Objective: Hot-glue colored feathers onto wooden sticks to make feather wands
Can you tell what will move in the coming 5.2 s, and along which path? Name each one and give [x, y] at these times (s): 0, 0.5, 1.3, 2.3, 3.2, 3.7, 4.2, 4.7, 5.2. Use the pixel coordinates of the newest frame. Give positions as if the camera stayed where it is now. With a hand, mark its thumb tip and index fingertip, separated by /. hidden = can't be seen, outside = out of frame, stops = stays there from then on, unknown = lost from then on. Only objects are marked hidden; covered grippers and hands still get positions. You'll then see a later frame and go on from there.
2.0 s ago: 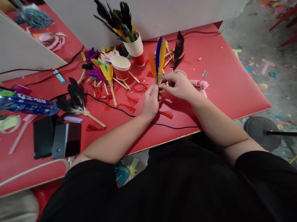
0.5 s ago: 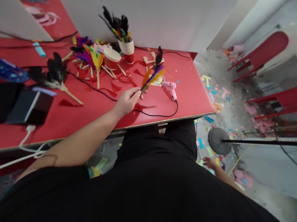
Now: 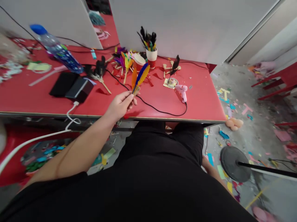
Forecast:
multicolored feather wand with red tassel: [137, 84] [127, 91] [131, 101] [127, 87] [141, 88] [153, 93] stops
magenta feather: hidden hidden hidden [162, 37] [153, 97] [157, 92] [160, 88] stops
left hand: [136, 95]/[138, 96] [128, 98]/[128, 102] [129, 106]/[129, 111] [129, 93]/[128, 97] [143, 90]/[142, 94] [154, 100]/[153, 103] [153, 98]/[152, 99] [155, 101]/[153, 100] [156, 102]/[153, 101]

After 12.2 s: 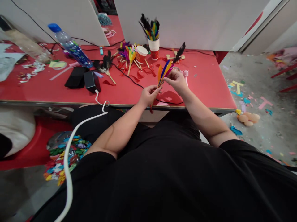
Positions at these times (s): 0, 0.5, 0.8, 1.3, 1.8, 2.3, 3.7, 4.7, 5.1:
multicolored feather wand with red tassel: [161, 80] [160, 80] [160, 80] [159, 81] [159, 81] [159, 81] [159, 81] [153, 76] [150, 74]
magenta feather: [169, 72] [169, 71] [168, 70] [168, 71] [168, 73] [168, 73] [167, 73] [157, 65] [153, 64]
left hand: [163, 87]/[160, 90] [161, 87]/[160, 91] [160, 88]/[160, 92] [160, 88]/[158, 93] [160, 89]/[158, 93] [159, 88]/[158, 93] [160, 88]/[158, 93] [159, 84]/[157, 86] [155, 80]/[155, 85]
right hand: [159, 78]/[167, 79] [160, 78]/[166, 77] [158, 78]/[168, 77] [158, 78]/[166, 76] [158, 79]/[163, 79] [159, 79]/[163, 77] [157, 83]/[160, 83] [160, 88]/[162, 88] [163, 92]/[163, 89]

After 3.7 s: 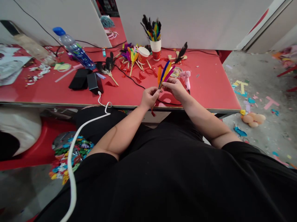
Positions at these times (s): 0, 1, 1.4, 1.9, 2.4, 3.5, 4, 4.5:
multicolored feather wand with red tassel: [161, 81] [155, 77] [152, 75] stops
pink hot glue gun: [187, 76] [187, 76] [187, 76] [187, 76] [183, 68] [171, 84] stops
magenta feather: [169, 74] [158, 65] [155, 65] [156, 60] stops
left hand: [162, 89]/[160, 94] [161, 84]/[159, 87] [157, 81]/[157, 86] [158, 82]/[158, 84] [158, 83]/[157, 83] [158, 84]/[157, 86] stops
right hand: [159, 84]/[162, 84] [162, 89]/[164, 89] [165, 92]/[165, 90] [187, 76]/[189, 75] [176, 73]/[174, 75] [167, 88]/[162, 84] unknown

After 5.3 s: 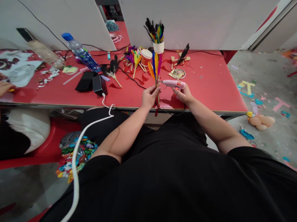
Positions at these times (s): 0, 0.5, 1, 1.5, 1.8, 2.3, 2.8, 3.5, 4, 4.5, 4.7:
multicolored feather wand with red tassel: [156, 75] [156, 75] [156, 76] [157, 78] [159, 79] stops
pink hot glue gun: [175, 84] [176, 84] [180, 78] [187, 77] stops
magenta feather: [160, 62] [161, 63] [160, 63] [160, 65] [162, 66] [163, 69] stops
green feather: hidden hidden hidden hidden hidden hidden hidden hidden hidden [158, 27] [162, 6]
right hand: [171, 89]/[166, 84] [171, 89]/[165, 83] [174, 79]/[179, 85] [185, 76]/[189, 77] [176, 37]/[175, 38] [162, 30]/[160, 29] [155, 30]/[156, 33] [154, 29]/[158, 26] [161, 22]/[158, 16] [155, 17]/[154, 19] outside

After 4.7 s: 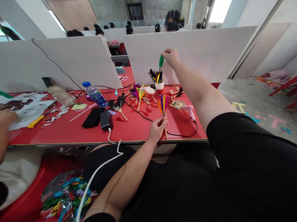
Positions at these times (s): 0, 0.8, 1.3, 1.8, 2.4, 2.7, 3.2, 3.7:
multicolored feather wand with red tassel: [163, 112] [164, 112] [156, 110] [156, 114] [159, 114] [157, 114] [157, 114] [161, 114]
magenta feather: [166, 103] [167, 103] [156, 101] [156, 105] [161, 104] [158, 105] [157, 105] [164, 107]
green feather: [161, 62] [160, 76] [167, 97] [163, 112] [165, 112] [167, 112] [169, 112] [168, 108]
left hand: [169, 120]/[167, 119] [169, 120]/[167, 119] [163, 115]/[162, 119] [165, 119]/[161, 121] [168, 122]/[164, 123] [167, 121]/[163, 122] [165, 119]/[163, 121] [167, 123]/[164, 121]
right hand: [159, 51]/[162, 56] [158, 71]/[159, 71] [164, 87]/[168, 90] [164, 104]/[167, 106] [163, 117]/[164, 114] [165, 117]/[165, 113] [165, 118]/[165, 115] [163, 114]/[166, 111]

